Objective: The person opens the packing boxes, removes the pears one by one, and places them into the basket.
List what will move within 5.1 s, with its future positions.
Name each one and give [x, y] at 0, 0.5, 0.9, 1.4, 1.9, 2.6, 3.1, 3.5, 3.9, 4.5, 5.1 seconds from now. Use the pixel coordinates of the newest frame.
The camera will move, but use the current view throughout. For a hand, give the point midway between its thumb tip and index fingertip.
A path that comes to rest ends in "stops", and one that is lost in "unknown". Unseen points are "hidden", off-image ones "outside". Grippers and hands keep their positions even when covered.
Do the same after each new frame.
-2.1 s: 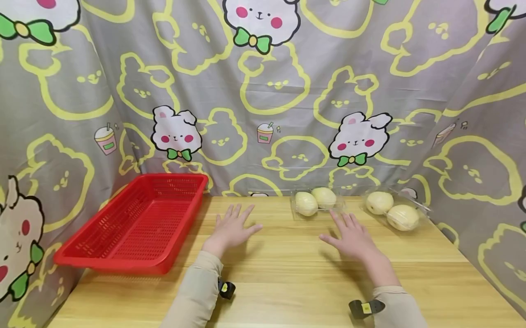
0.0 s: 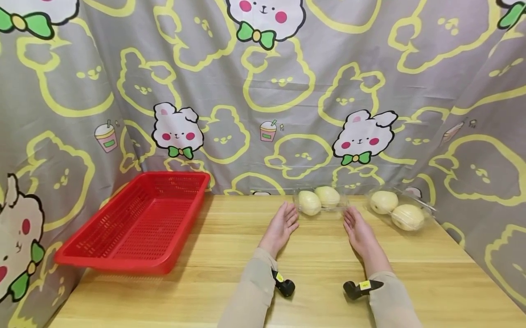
clear plastic box with two pears: [320, 201] [318, 202] [316, 202] [311, 206] [306, 210] [304, 214] [300, 216] stops
left hand: [291, 205] [291, 205] [287, 205] [282, 207] [277, 208] [276, 210] [272, 213] [269, 213] [268, 212] [269, 220] [269, 222]
right hand: [354, 209] [351, 209] [346, 211] [341, 213] [338, 215] [338, 219] [331, 221] [328, 223] [329, 222] [332, 220] [334, 219]

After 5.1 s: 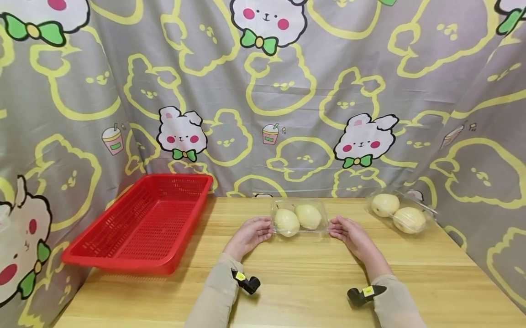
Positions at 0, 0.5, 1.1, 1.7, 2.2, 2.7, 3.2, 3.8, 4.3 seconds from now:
right hand: [335, 221] [336, 220] [357, 208] [313, 217] [293, 235] stops

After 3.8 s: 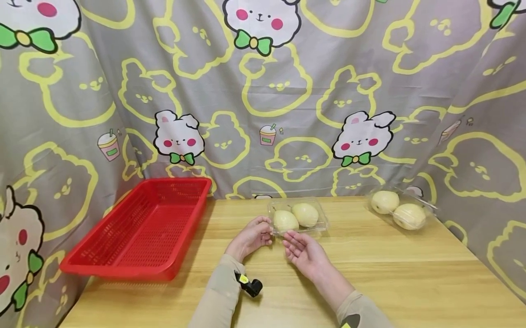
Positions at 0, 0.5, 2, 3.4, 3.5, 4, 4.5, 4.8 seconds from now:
right hand: [292, 234] [292, 236] [289, 236] [278, 239] [279, 239] [283, 238] [288, 237] [289, 237]

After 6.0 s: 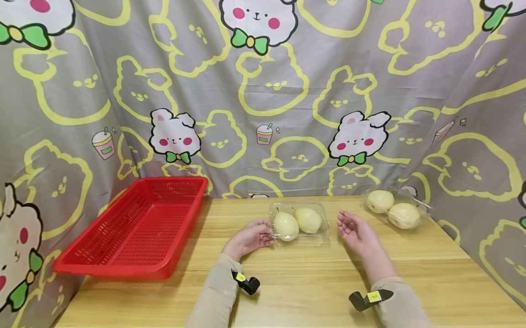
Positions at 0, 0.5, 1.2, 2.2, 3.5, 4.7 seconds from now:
left hand: [271, 232] [271, 231] [271, 231] [271, 230] [262, 219] [310, 223]
right hand: [345, 213] [334, 224] [333, 227] [331, 229] stops

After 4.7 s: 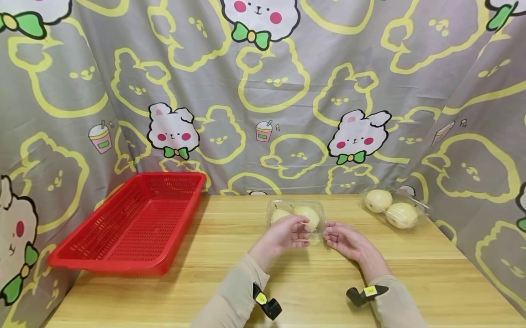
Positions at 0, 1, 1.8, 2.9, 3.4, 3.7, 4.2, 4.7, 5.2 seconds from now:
left hand: [309, 221] [310, 238] [308, 235] [305, 233] [304, 234] [306, 235] [308, 230] [305, 230] [304, 228]
right hand: [328, 229] [329, 229] [329, 229] [321, 230] stops

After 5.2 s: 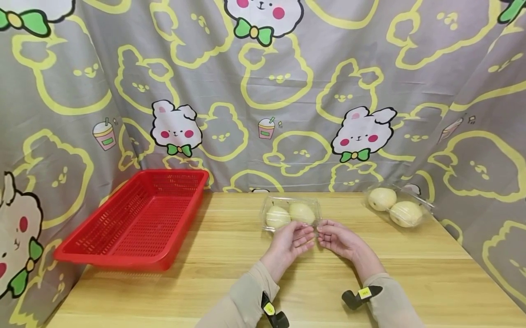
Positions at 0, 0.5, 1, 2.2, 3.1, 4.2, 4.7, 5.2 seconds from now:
left hand: [306, 226] [298, 224] [285, 212] [269, 201] [278, 203] [269, 192] [265, 192] [263, 192]

